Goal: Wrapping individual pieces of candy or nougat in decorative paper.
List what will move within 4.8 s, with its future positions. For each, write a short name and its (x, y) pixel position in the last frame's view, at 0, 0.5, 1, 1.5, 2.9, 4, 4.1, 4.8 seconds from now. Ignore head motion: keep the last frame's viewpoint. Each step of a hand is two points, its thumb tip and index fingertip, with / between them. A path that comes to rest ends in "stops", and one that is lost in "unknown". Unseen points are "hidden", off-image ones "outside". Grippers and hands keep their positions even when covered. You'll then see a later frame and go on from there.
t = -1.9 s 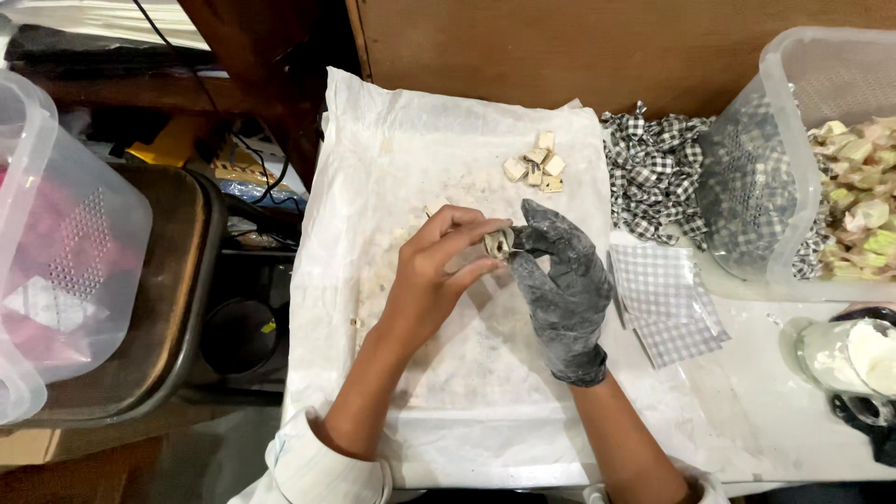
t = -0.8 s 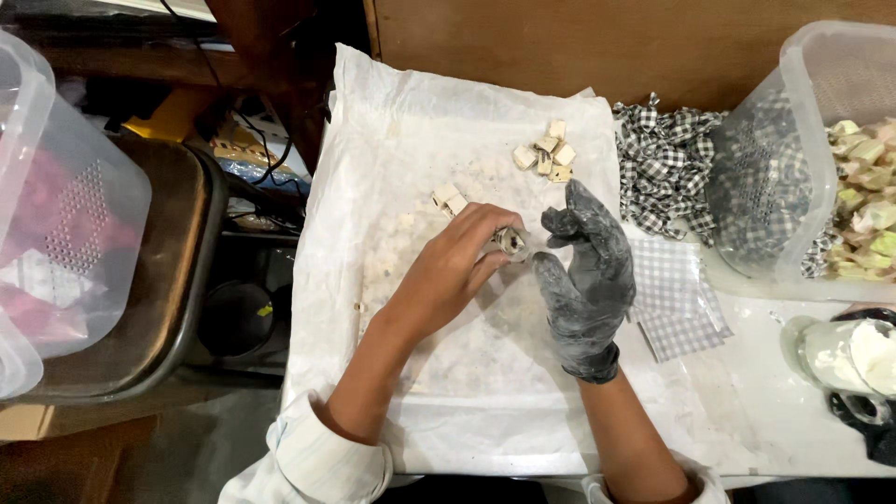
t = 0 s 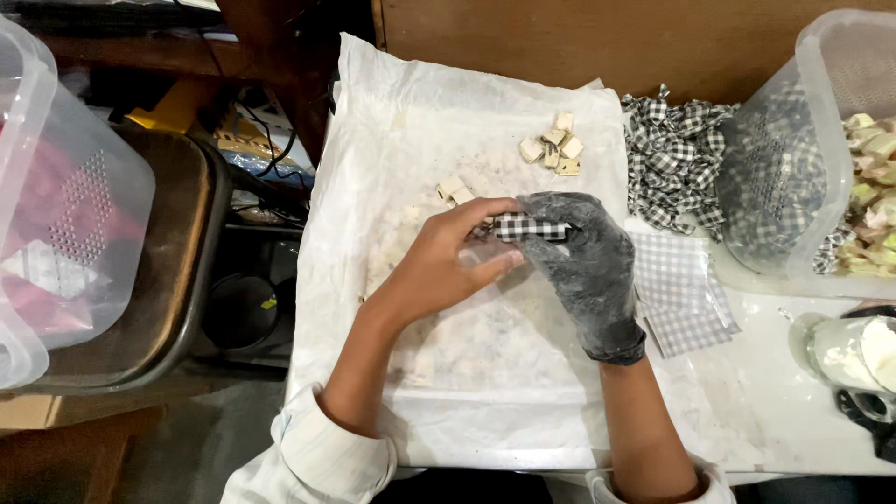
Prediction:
candy in black-and-white gingham wrapper: (518, 227) (511, 225) (513, 228) (502, 222) (499, 227) (497, 227) (498, 223) (501, 217)
left hand: (514, 258)/(522, 203) (513, 241)/(510, 210) (514, 235)/(517, 215) (511, 234)/(515, 210) (513, 240)/(516, 214) (515, 239)/(515, 213) (512, 233)/(512, 208) (508, 229)/(505, 202)
right hand: (523, 232)/(543, 205) (519, 243)/(538, 199) (521, 236)/(536, 209) (523, 238)/(541, 201) (516, 231)/(522, 206) (527, 224)/(542, 214) (537, 217)/(556, 210) (537, 215)/(551, 203)

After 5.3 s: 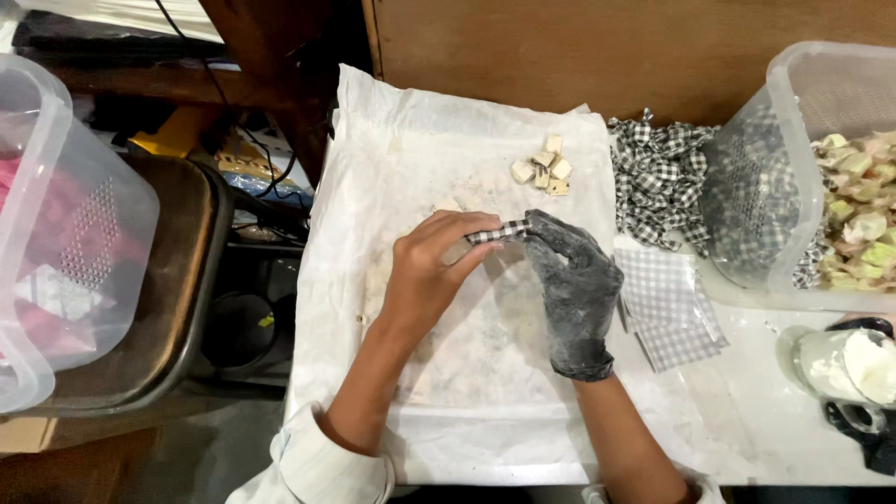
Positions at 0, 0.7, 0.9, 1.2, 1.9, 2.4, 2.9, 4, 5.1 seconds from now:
candy in black-and-white gingham wrapper: (494, 232) (500, 238) (496, 242) (488, 245) (482, 248) (494, 255) (491, 248) (489, 257) (491, 249)
left hand: (496, 245)/(499, 227) (501, 250)/(503, 229) (505, 252)/(503, 229) (505, 256)/(508, 238) (500, 260)/(503, 237) (507, 265)/(513, 247) (500, 258)/(504, 234) (500, 269)/(508, 251) (502, 267)/(502, 233)
right hand: (522, 244)/(534, 231) (523, 235)/(546, 196) (494, 257)/(517, 215) (530, 245)/(531, 224) (525, 267)/(534, 246) (508, 251)/(518, 235) (489, 266)/(510, 235) (506, 260)/(509, 246) (516, 258)/(526, 249)

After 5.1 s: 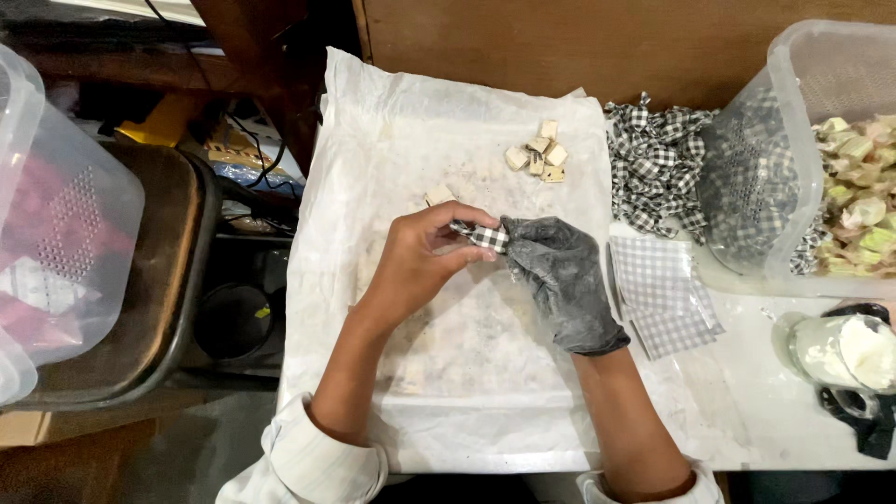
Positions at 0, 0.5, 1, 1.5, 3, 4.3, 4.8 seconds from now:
candy in black-and-white gingham wrapper: (484, 237) (479, 231) (482, 231) (483, 234) (494, 227) (499, 248) (507, 232)
left hand: (496, 255)/(495, 220) (492, 249)/(491, 222) (502, 245)/(499, 225) (508, 251)/(502, 232) (501, 252)/(478, 172) (492, 266)/(499, 208) (516, 257)/(510, 211)
right hand: (510, 245)/(521, 236) (505, 239)/(511, 227) (512, 242)/(529, 227) (506, 242)/(523, 240) (512, 242)/(527, 190) (518, 250)/(515, 212) (525, 242)/(537, 201)

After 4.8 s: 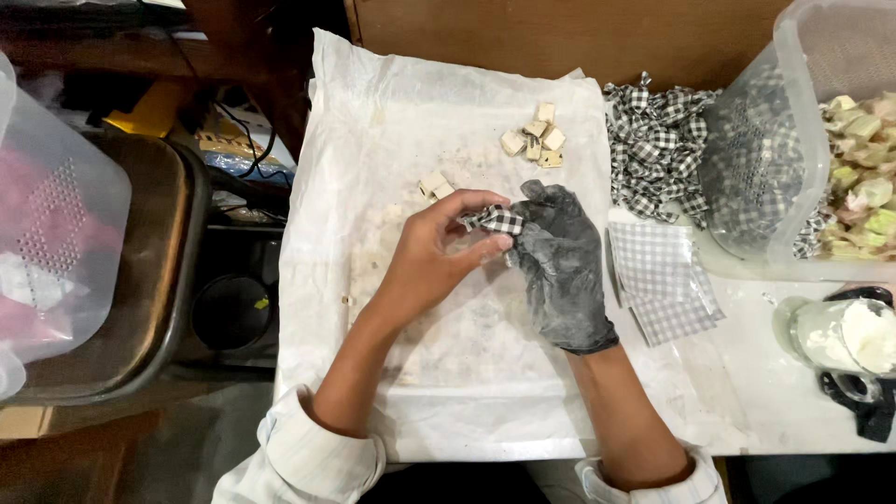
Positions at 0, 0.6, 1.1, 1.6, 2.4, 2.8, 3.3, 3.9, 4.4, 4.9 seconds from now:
candy in black-and-white gingham wrapper: (501, 220) (481, 202) (486, 211) (489, 216) (483, 216) (493, 232) (492, 210) (487, 204) (492, 209) (504, 212)
left hand: (510, 246)/(503, 199) (483, 219)/(488, 168) (491, 232)/(494, 191) (478, 230)/(498, 203) (496, 229)/(495, 200) (494, 239)/(506, 216) (490, 230)/(486, 190) (483, 220)/(478, 177) (488, 226)/(483, 191) (478, 214)/(483, 196)
right hand: (521, 230)/(532, 188) (524, 218)/(548, 166) (503, 209)/(512, 196) (515, 210)/(516, 206) (510, 219)/(523, 203) (519, 229)/(511, 210) (513, 220)/(548, 182) (539, 197)/(535, 164) (517, 214)/(504, 224) (530, 211)/(529, 204)

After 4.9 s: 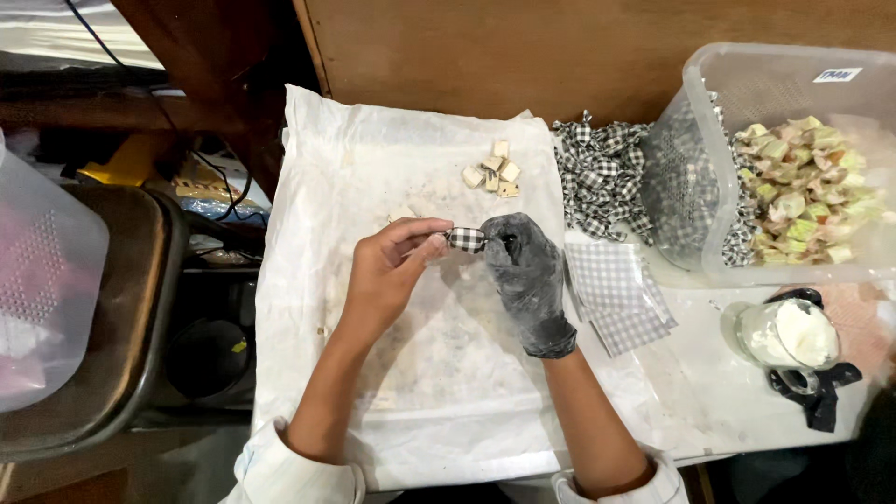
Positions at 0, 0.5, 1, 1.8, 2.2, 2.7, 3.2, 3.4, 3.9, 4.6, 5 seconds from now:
candy in black-and-white gingham wrapper: (466, 239) (469, 239) (445, 229) (455, 238) (448, 237) (461, 247) (462, 254) (447, 239) (447, 254) hidden hidden
left hand: (441, 241)/(446, 225) (445, 244)/(439, 235) (420, 231)/(402, 233) (426, 242)/(406, 229) (423, 240)/(402, 230) (438, 250)/(408, 237) (439, 259)/(411, 265) (419, 245)/(389, 252) (428, 244)/(394, 214) (416, 237)/(426, 247) (422, 240)/(434, 248)
right hand: (491, 237)/(490, 231) (489, 235)/(477, 235) (467, 241)/(475, 218) (475, 233)/(481, 228) (479, 235)/(485, 218) (481, 242)/(485, 237) (488, 252)/(491, 233) (494, 233)/(484, 202) (462, 258)/(456, 242) (495, 261)/(489, 265) (572, 229)/(578, 219)

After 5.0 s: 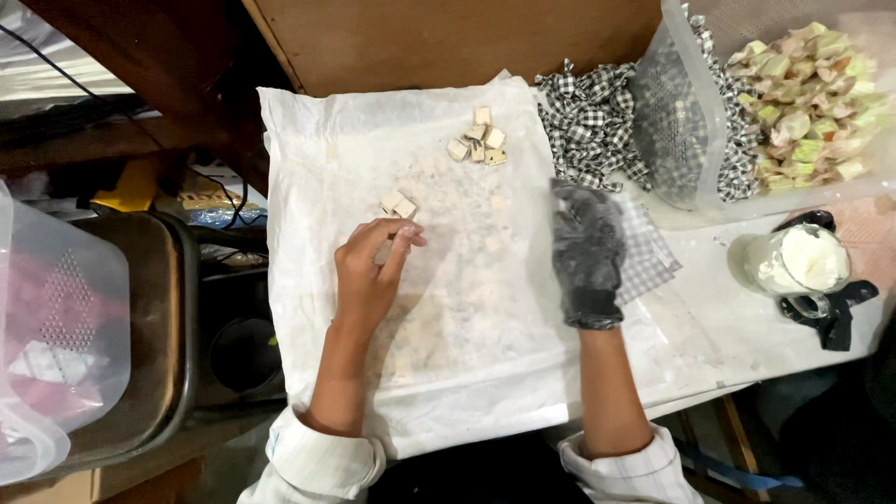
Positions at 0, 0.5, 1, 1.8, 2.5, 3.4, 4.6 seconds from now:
candy in black-and-white gingham wrapper: hidden (493, 218) (444, 228) (443, 241) (454, 242) hidden hidden
left hand: (408, 226)/(421, 232) (435, 238)/(440, 217) (420, 227)/(423, 221) (428, 236)/(422, 228) (432, 239)/(393, 238) (390, 221)/(371, 208) (405, 226)/(403, 222)
right hand: (558, 190)/(562, 179) (484, 230)/(501, 198) (451, 242)/(463, 211) (453, 248)/(455, 221) (437, 251)/(457, 220) (559, 169)/(517, 160) (575, 233)/(583, 222)

